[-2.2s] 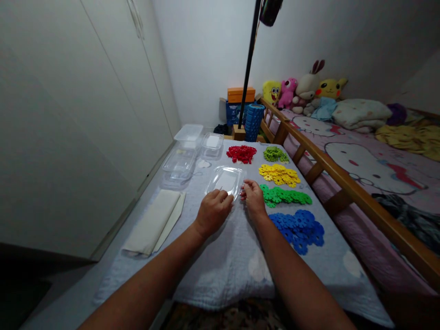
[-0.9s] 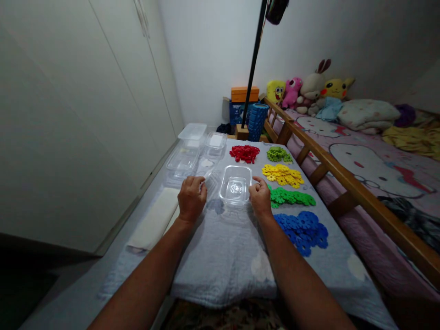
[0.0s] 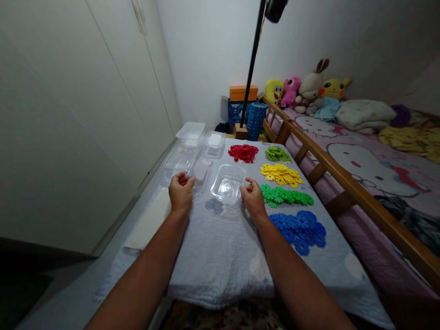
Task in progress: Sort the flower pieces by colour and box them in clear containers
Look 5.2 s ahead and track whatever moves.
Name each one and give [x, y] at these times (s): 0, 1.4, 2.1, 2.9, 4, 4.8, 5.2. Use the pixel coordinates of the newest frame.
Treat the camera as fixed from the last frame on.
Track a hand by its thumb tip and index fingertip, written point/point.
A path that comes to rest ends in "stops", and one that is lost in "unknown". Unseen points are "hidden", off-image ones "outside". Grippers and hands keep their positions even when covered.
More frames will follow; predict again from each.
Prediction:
clear square container: [228, 186] [230, 189] [227, 210] stops
clear square lid: [199, 173] [206, 181] stops
pile of blue flower pieces: [300, 229] [300, 229] [300, 229] [290, 228] [271, 229] [262, 227] [254, 226]
left hand: [194, 177]/[186, 174] [202, 194]/[197, 182] [217, 198]/[213, 189] [218, 202]/[212, 192] [214, 213]/[210, 205] [215, 213]/[211, 205] [211, 214]/[209, 208]
right hand: [241, 187]/[243, 179] [245, 190]/[246, 180] [269, 198]/[268, 192] [285, 222]/[292, 211] [271, 215]/[274, 209] [266, 217]/[269, 211] [257, 214]/[259, 208]

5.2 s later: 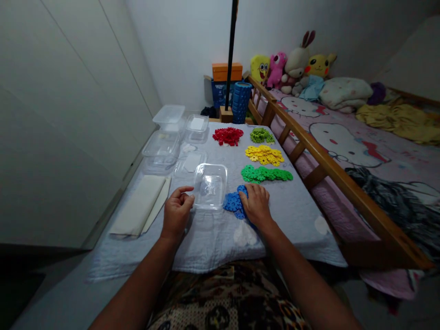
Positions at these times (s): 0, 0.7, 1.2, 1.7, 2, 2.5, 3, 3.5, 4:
left hand: [194, 196]/[193, 190] [196, 196]/[193, 189] [192, 192]/[190, 188] [195, 195]/[191, 186] [194, 197]/[191, 187] [194, 197]/[191, 187] [194, 185]/[188, 179] [194, 186]/[191, 175] [192, 184]/[190, 174]
right hand: [241, 192]/[242, 187] [232, 210]/[230, 200] [234, 204]/[232, 204] [220, 190]/[217, 191] [216, 196]/[212, 201] [232, 197]/[230, 193] [229, 201]/[226, 197] [220, 184]/[217, 183] [217, 186]/[212, 189]

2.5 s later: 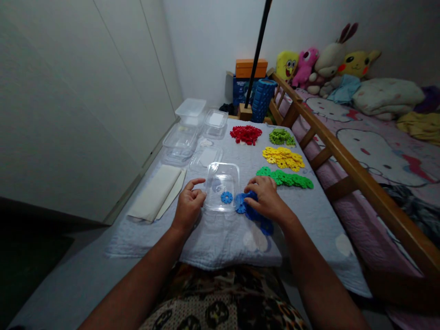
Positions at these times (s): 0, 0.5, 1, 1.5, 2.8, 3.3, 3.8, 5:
left hand: [208, 192]/[206, 182] [209, 180]/[203, 173] [209, 181]/[206, 170] [207, 179]/[205, 169] [208, 178]/[204, 169] stops
right hand: [245, 197]/[244, 193] [241, 202]/[239, 197] [235, 182]/[232, 181] [231, 184]/[226, 186] [220, 189]/[216, 191] [236, 182]/[232, 182] [257, 196]/[255, 191] [223, 182]/[218, 184]

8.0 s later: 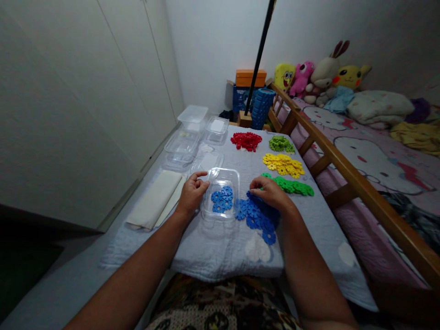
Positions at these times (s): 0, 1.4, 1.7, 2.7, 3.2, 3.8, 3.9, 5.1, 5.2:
blue flower piece: hidden hidden hidden hidden [281, 214] [276, 207] [274, 205] [216, 205] [215, 207]
right hand: [252, 191]/[251, 192] [262, 200]/[263, 196] [262, 198]/[262, 197] [233, 183]/[229, 181] [280, 207]/[278, 200] [280, 208]/[279, 203] [277, 203]/[276, 201] [216, 198]/[212, 198] [222, 196]/[216, 194]

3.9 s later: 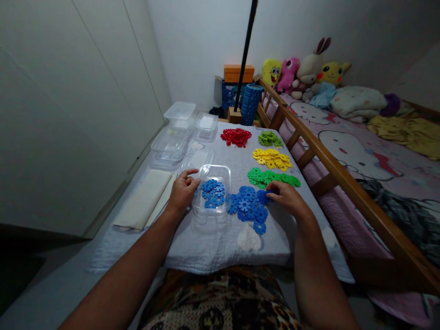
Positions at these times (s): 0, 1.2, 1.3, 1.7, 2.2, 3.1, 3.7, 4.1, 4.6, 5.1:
blue flower piece: [263, 197] [207, 201] [207, 203] [207, 203] [207, 203] hidden hidden hidden hidden hidden
blue flower piece: hidden hidden hidden hidden hidden hidden hidden [244, 201] [218, 186] hidden
right hand: [266, 195]/[266, 193] [208, 194]/[203, 194] [213, 191]/[207, 190] [249, 195]/[247, 190] [248, 188]/[247, 188] [230, 185]/[224, 183] [243, 210]/[241, 202] [246, 197]/[245, 198] [222, 181]/[218, 181] [240, 174]/[234, 172]

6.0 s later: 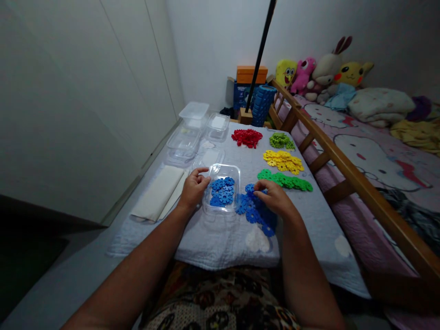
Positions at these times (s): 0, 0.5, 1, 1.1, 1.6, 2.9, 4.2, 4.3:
pile of blue flower pieces: [256, 208] [256, 208] [256, 208] [256, 208] [257, 205] [256, 201] [263, 200] [263, 200]
blue flower piece: [254, 195] [227, 200] [227, 201] [227, 201] hidden hidden hidden hidden
right hand: [255, 192]/[254, 193] [229, 195]/[225, 197] [246, 187]/[241, 187] [249, 194]/[247, 192] [260, 215]/[264, 190] [262, 212]/[260, 201] [224, 191]/[221, 191] [221, 193]/[217, 194]

